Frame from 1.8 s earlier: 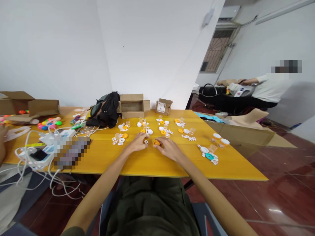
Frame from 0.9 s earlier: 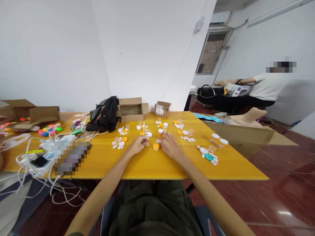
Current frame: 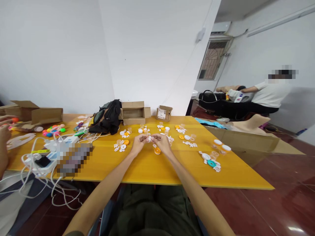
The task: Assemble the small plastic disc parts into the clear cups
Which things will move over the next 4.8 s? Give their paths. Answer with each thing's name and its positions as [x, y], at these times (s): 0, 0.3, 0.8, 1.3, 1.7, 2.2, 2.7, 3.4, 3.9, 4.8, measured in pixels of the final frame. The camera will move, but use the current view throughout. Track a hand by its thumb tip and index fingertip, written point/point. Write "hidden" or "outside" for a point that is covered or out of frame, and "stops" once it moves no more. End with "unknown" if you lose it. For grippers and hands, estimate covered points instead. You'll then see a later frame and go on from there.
left hand: [150, 140]/[150, 138] [150, 139]/[151, 137] [151, 139]/[152, 137] [153, 140]/[152, 139] [152, 140]/[153, 138] [154, 146]/[157, 148] [152, 140]/[153, 139] [151, 140]/[153, 137] [151, 140]/[154, 139] [153, 141]/[154, 139]
right hand: [149, 139]/[149, 139] [149, 139]/[148, 139] [151, 138]/[150, 139] [152, 139]/[151, 140] [154, 137]/[154, 138] [154, 135]/[155, 136] [152, 138]/[151, 139] [150, 138]/[148, 139] stops

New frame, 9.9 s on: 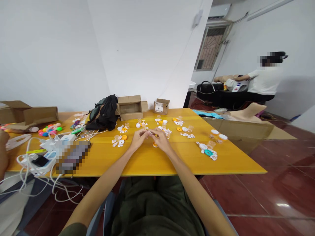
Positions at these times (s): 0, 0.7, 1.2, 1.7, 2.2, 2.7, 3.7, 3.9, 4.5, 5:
clear cup with orange lid: [155, 145] [153, 141] [152, 141] [151, 141] [152, 142] [152, 141] [152, 141] [152, 141] [150, 140] [149, 137]
small white plastic gear piece: [149, 132] [155, 135] [153, 138] [153, 138] [153, 139] [153, 139] [154, 140] [153, 140] [152, 138] [151, 137]
left hand: [151, 131]/[150, 135] [154, 145]/[153, 143] [154, 144]/[152, 142] [154, 145]/[152, 142] [154, 145]/[152, 142] [155, 144]/[153, 142] [154, 145]/[152, 141] [153, 145]/[152, 141] [154, 144]/[152, 141] [156, 141]/[151, 137]
right hand: [149, 134]/[145, 134] [153, 136]/[151, 135] [152, 139]/[148, 139] [151, 139]/[149, 140] [151, 139]/[151, 141] [152, 138]/[149, 140] [157, 132]/[156, 133] [163, 132]/[161, 130] [152, 139]/[148, 137] [154, 137]/[152, 135]

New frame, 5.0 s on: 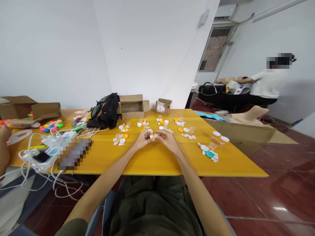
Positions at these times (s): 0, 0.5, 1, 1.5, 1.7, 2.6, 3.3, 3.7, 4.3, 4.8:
left hand: [157, 141]/[152, 136] [157, 140]/[153, 135] [156, 139]/[154, 135] [153, 132]/[153, 137] [154, 132]/[153, 136] [154, 133]/[154, 135] [154, 133]/[153, 136] [153, 131]/[151, 137] stops

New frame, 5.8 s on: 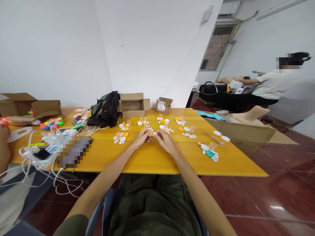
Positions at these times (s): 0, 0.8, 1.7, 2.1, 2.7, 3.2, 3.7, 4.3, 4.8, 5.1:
left hand: [154, 129]/[151, 136] [155, 130]/[152, 136] [155, 131]/[154, 134] [155, 132]/[154, 133] [155, 132]/[154, 133] [156, 135]/[154, 133] [156, 136]/[154, 133] stops

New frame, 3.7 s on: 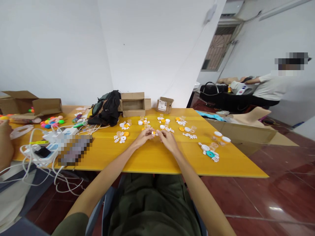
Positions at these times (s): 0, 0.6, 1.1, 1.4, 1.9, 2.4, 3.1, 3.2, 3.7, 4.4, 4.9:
clear cup with orange lid: [153, 134] [154, 134] [154, 133] [154, 133] [153, 135] [153, 134] [154, 134] [153, 133] [154, 135] [154, 134] [201, 128]
right hand: [155, 131]/[158, 138] [156, 130]/[158, 137] [156, 130]/[158, 136] [156, 130]/[157, 135] [155, 132]/[154, 133] [154, 134]/[155, 134] [155, 129]/[156, 139] [155, 130]/[155, 136] [155, 129]/[156, 140] [152, 133]/[154, 137] [193, 129]/[196, 127]

